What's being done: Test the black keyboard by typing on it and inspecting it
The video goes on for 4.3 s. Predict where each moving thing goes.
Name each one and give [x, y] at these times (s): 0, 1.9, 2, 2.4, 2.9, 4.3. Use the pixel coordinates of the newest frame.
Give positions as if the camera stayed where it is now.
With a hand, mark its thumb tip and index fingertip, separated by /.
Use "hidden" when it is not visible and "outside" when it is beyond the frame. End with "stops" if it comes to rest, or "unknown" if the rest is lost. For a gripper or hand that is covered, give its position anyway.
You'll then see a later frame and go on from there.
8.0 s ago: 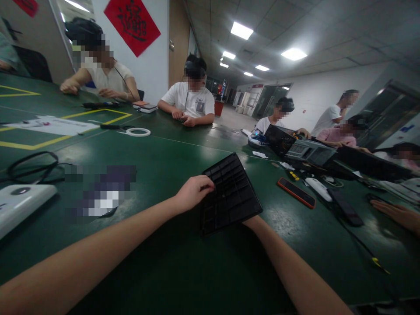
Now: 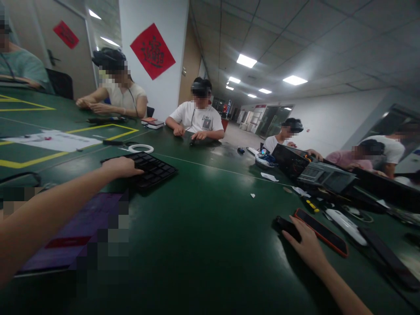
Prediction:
black keyboard-like grid panel: [144, 170] [233, 239] stops
left hand: [147, 173]/[130, 172] [204, 215]/[206, 215] [208, 224]/[210, 222] [216, 236]/[212, 233] [213, 236]/[209, 237] [203, 219]/[206, 225]
right hand: [285, 231]/[289, 217] [232, 240]/[223, 226] [232, 239]/[222, 227] [231, 242]/[221, 235] [234, 245]/[225, 232] [235, 242]/[229, 224]

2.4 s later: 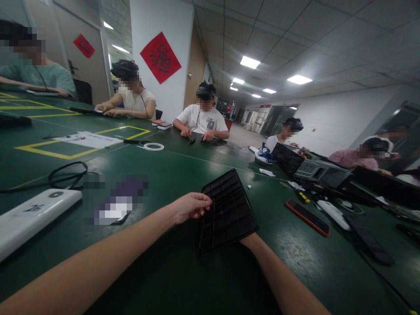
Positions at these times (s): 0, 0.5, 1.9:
left hand: [213, 205]/[210, 205] [211, 206]/[208, 208] [204, 195]/[206, 199]
right hand: [224, 211]/[218, 208] [227, 216]/[222, 208] [228, 214]/[225, 203]

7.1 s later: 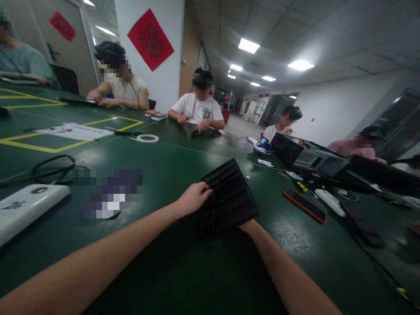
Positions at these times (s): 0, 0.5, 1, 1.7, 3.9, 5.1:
black keyboard-like grid panel: [228, 198] [228, 198] [223, 189] [155, 155] [224, 198] [225, 197]
left hand: [213, 192]/[210, 197] [210, 190]/[208, 191] [216, 192]/[213, 185] [155, 156]/[146, 155] [207, 192]/[208, 191] [211, 191]/[208, 195]

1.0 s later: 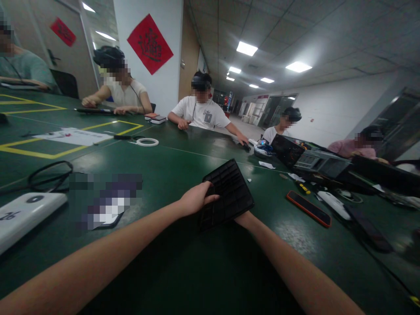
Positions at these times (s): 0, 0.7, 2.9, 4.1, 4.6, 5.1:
black keyboard-like grid panel: [226, 194] [155, 159] [227, 204] [228, 203] [228, 203] [227, 192]
left hand: [219, 197]/[215, 190] [156, 160]/[146, 159] [209, 198]/[210, 197] [214, 196]/[211, 200] [215, 205]/[212, 196] [214, 194]/[208, 189]
right hand: [224, 200]/[219, 190] [275, 198]/[279, 191] unknown

